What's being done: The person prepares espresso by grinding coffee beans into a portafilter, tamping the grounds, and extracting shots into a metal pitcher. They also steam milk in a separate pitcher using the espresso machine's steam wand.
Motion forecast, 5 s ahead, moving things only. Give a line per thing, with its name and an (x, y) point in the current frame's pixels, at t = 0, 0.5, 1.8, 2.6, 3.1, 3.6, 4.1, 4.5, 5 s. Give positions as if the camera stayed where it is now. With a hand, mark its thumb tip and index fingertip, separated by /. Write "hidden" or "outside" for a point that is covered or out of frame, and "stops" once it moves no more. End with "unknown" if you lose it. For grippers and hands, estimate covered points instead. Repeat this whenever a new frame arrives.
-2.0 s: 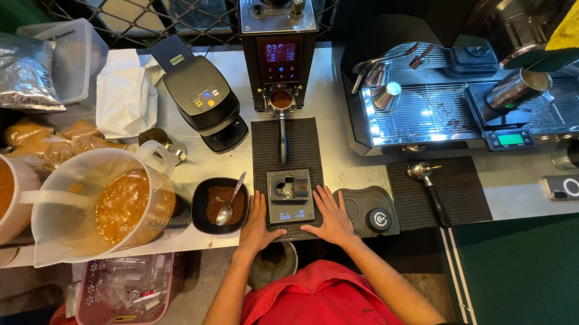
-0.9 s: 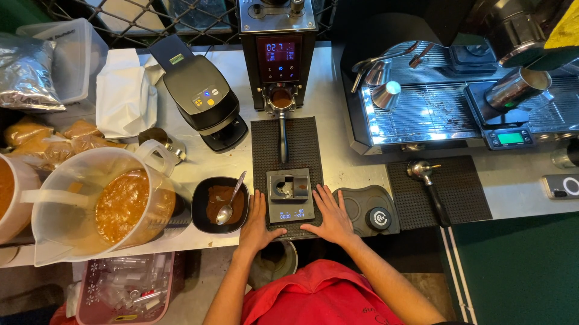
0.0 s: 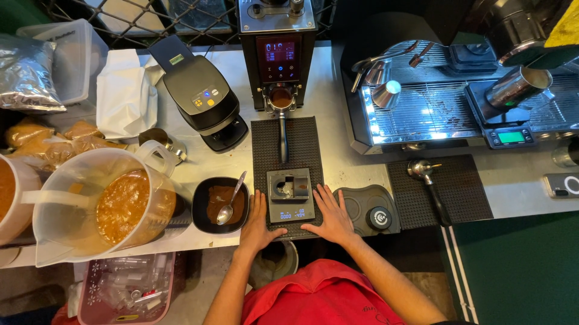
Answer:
black-handled portafilter with coffee grounds: (282, 122) (282, 122) (282, 122) (287, 123) (311, 178) (312, 184) stops
black bowl of coffee grounds: (220, 205) (220, 205) (220, 205) (220, 205) (220, 205) (220, 205) (220, 205) (220, 205) (222, 219)
metal dosing ring: (281, 97) (281, 97) (281, 97) (281, 100) (292, 171) (289, 184) stops
left hand: (288, 233)/(263, 196) (287, 232)/(263, 196) (287, 234)/(263, 196) (287, 233)/(264, 196) (286, 233)/(263, 195) (287, 233)/(264, 196) (286, 234)/(262, 200) (232, 241)/(218, 241) (214, 235)/(199, 231)
right hand: (299, 228)/(312, 190) (299, 228)/(312, 190) (300, 148)/(300, 140) (291, 128)/(285, 139) (320, 178)/(321, 184) (326, 170)/(329, 169) (323, 221)/(322, 210) (246, 227)/(254, 199) (233, 196)/(235, 188)

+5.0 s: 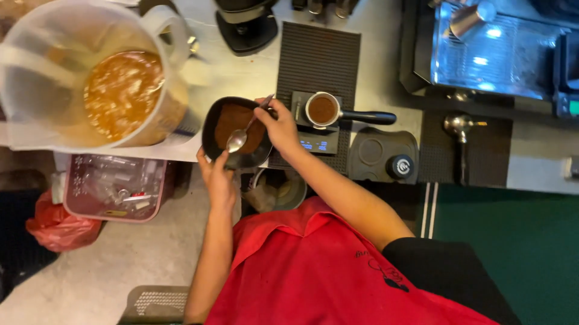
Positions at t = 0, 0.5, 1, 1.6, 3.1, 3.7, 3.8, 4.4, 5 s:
black-handled portafilter with coffee grounds: (347, 115) (347, 115) (347, 115) (347, 115) (346, 114) (382, 190) (381, 201) stops
black bowl of coffee grounds: (237, 133) (266, 134) (269, 135) (273, 136) (242, 125) stops
metal spoon: (250, 125) (285, 149) (364, 104) (371, 101) (257, 126) stops
metal dosing ring: (322, 108) (322, 108) (322, 108) (322, 108) (321, 108) (377, 166) (377, 178) (380, 185) (380, 147)
left hand: (227, 149)/(210, 141) (246, 150)/(238, 143) (249, 151)/(240, 145) (253, 152)/(243, 145) (240, 171)/(242, 173) (318, 177)/(316, 178) (348, 187)/(344, 175) (387, 202)/(403, 170) (405, 167)/(407, 136)
right hand: (255, 108)/(256, 99) (293, 156)/(287, 152) (386, 99)/(382, 96) (397, 89)/(395, 87) (354, 102)/(361, 112) (383, 201)/(374, 212) (379, 212)/(370, 222) (376, 213)/(368, 223) (381, 210)/(377, 222)

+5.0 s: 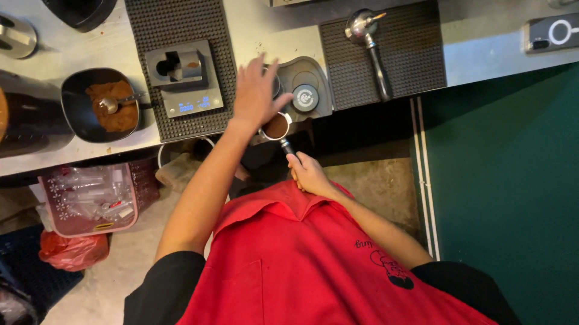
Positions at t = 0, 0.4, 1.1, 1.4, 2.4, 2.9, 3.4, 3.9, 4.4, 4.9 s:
black-handled portafilter with coffee grounds: (286, 146) (290, 146) (290, 146) (292, 147) (291, 148) (247, 90) (112, 14) outside outside (81, 4)
round black coffee distributor with logo: (305, 97) (294, 101) (275, 125) (280, 127) (311, 88) (309, 98) stops
left hand: (294, 98)/(282, 62) (298, 125)/(297, 84) (284, 145)/(273, 111) (282, 149)/(283, 145) (317, 118)/(325, 86) (219, 117)/(160, 74) (194, 144)/(161, 119) (200, 132)/(158, 111) (200, 131)/(157, 110) (195, 146)/(165, 124)
right hand: (290, 155)/(292, 168) (294, 155)/(295, 168) (294, 156)/(295, 168) (294, 155)/(295, 168) (295, 155)/(296, 170) (251, 99)/(254, 117) (114, 21)/(129, 37) outside/(73, 6) outside/(74, 8) (71, 8)/(95, 27)

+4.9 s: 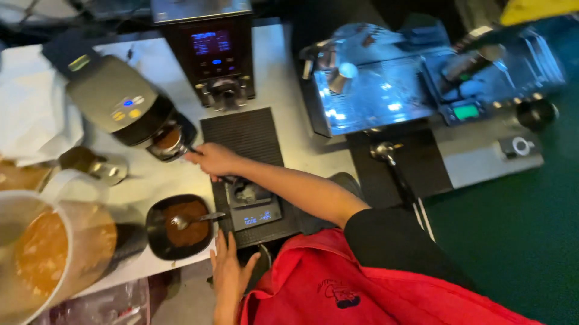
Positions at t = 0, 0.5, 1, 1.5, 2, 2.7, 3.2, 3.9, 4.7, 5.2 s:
black-handled portafilter with coffee grounds: (188, 151) (350, 191) (482, 170) (477, 128) (423, 63) (512, 54) (514, 60) stops
black scale with green display: (455, 93) (455, 93) (455, 93) (455, 93) (455, 93) (455, 93) (455, 94) (413, 100) stops
steel pitcher: (469, 65) (469, 65) (469, 65) (469, 65) (469, 65) (469, 65) (464, 58) (419, 69) stops
left hand: (257, 253)/(229, 233) (327, 228)/(331, 231) (462, 200)/(457, 194) (459, 185)/(451, 180) (428, 170)/(420, 166) (459, 134)/(439, 109) (457, 123)/(443, 100) (414, 135)/(400, 113) (399, 183)/(384, 164) (399, 183)/(385, 165)
right hand: (185, 156)/(197, 166) (349, 196)/(342, 203) (488, 181)/(473, 180) (478, 142)/(466, 135) (435, 54)/(425, 52) (527, 77)/(498, 44) (484, 95)/(475, 86) (436, 111)/(433, 93) (416, 167)/(416, 149) (416, 168)/(416, 150)

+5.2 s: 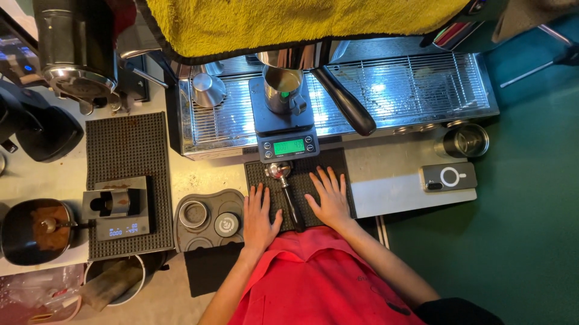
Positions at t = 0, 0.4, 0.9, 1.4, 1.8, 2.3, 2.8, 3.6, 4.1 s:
empty black-handled portafilter: (286, 189) (286, 189) (286, 189) (286, 189) (285, 189) (251, 200) (208, 217) (170, 227) (113, 202)
metal dosing ring: (194, 215) (194, 215) (194, 215) (194, 215) (194, 215) (189, 212) (201, 209) (157, 216) (102, 195)
left hand: (280, 209)/(268, 188) (280, 210)/(269, 189) (278, 209)/(266, 188) (279, 208)/(267, 186) (274, 208)/(268, 194) (196, 223)/(188, 204) (184, 231)/(185, 204) (164, 231)/(130, 203) (83, 232)/(67, 189)
right hand: (306, 195)/(309, 174) (346, 169)/(337, 167) (415, 50)/outside (297, 203)/(303, 201) (283, 208)/(297, 199) (265, 214)/(256, 208) (215, 223)/(215, 225) (171, 236)/(180, 229) (108, 212)/(113, 198)

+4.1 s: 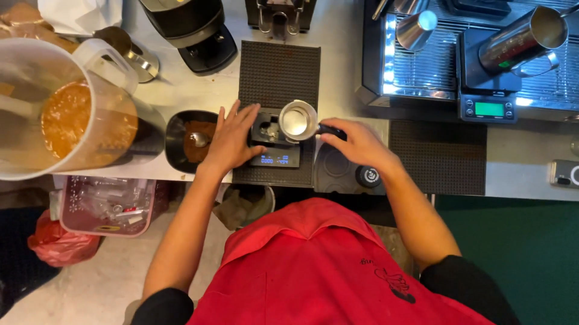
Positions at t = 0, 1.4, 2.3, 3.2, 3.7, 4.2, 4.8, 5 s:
empty black-handled portafilter: (321, 128) (295, 127) stops
metal dosing ring: (298, 119) (270, 125) stops
left hand: (264, 153)/(259, 107) (267, 187)/(247, 156) (271, 186)/(243, 150) (312, 203)/(299, 213) (399, 187)/(405, 167) (441, 163)/(440, 136) (437, 164)/(432, 141) (435, 164)/(432, 141)
right hand: (322, 137)/(318, 124) (289, 174)/(308, 143) (286, 172)/(305, 143) (327, 182)/(330, 172) (415, 168)/(417, 160) (442, 152)/(456, 132) stops

